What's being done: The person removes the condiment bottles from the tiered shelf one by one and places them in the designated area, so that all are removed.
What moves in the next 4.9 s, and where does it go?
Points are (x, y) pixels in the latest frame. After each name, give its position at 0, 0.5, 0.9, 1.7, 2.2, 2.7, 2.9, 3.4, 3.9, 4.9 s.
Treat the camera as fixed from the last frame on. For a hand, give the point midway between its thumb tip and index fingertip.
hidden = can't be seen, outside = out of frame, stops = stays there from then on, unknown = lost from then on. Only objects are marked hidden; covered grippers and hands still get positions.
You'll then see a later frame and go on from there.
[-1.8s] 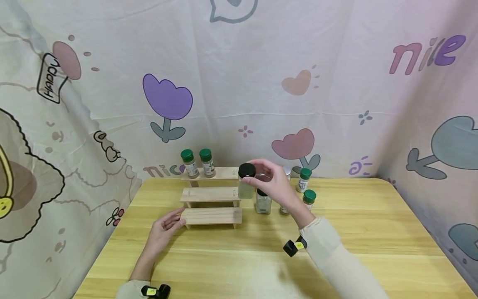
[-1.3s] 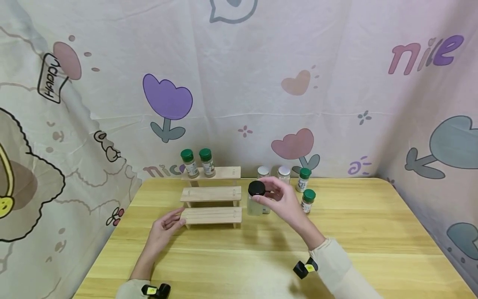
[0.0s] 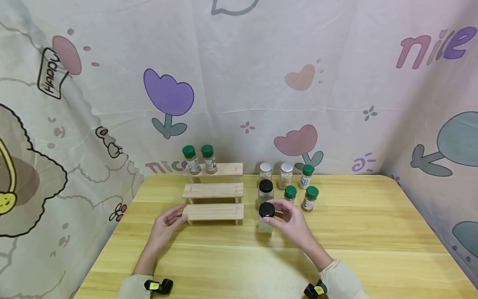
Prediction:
right hand: (261, 213) (261, 217) (262, 218) (264, 209) (251, 192) (227, 169) (220, 162) (204, 151) (200, 148) (204, 148)

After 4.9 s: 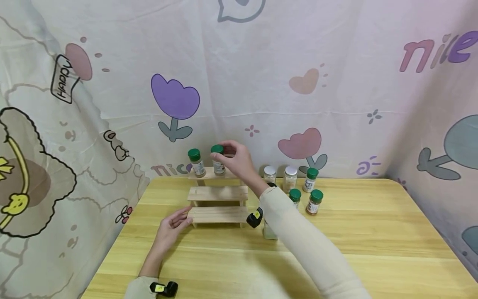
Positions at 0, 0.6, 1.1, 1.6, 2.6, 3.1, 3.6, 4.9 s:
green-capped spice bottle: (218, 160) (233, 165) (251, 175) (268, 192) (293, 208) (303, 215) (301, 220) (298, 223)
right hand: (209, 151) (224, 155) (245, 166) (263, 182) (291, 201) (300, 208) stops

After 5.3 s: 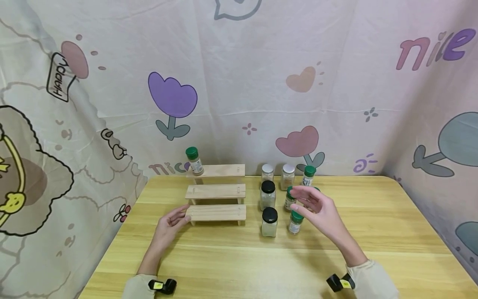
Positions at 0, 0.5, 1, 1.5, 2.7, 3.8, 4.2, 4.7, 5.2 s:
green-capped spice bottle: (195, 161) (195, 161) (195, 161) (195, 161) (195, 161) (200, 162) (206, 167) (220, 172) (237, 182)
right hand: (290, 198) (262, 189) (237, 178) (217, 166) (187, 151) (189, 152) (196, 157) (211, 162) (229, 172)

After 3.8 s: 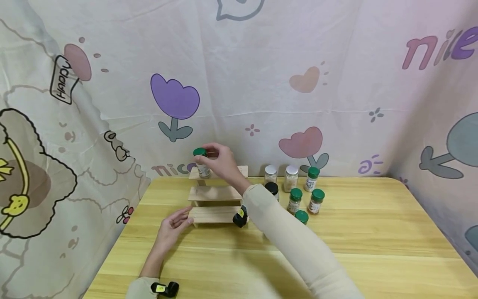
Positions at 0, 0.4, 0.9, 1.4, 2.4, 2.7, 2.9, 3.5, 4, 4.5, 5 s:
green-capped spice bottle: (202, 164) (209, 168) (222, 174) (239, 184) (280, 201) (294, 205) (306, 207) (325, 214) (328, 217) (324, 221) (324, 222)
right hand: (192, 153) (199, 158) (213, 164) (232, 174) (278, 193) (295, 197) (307, 199) (326, 206) (329, 212) (324, 216) (324, 217)

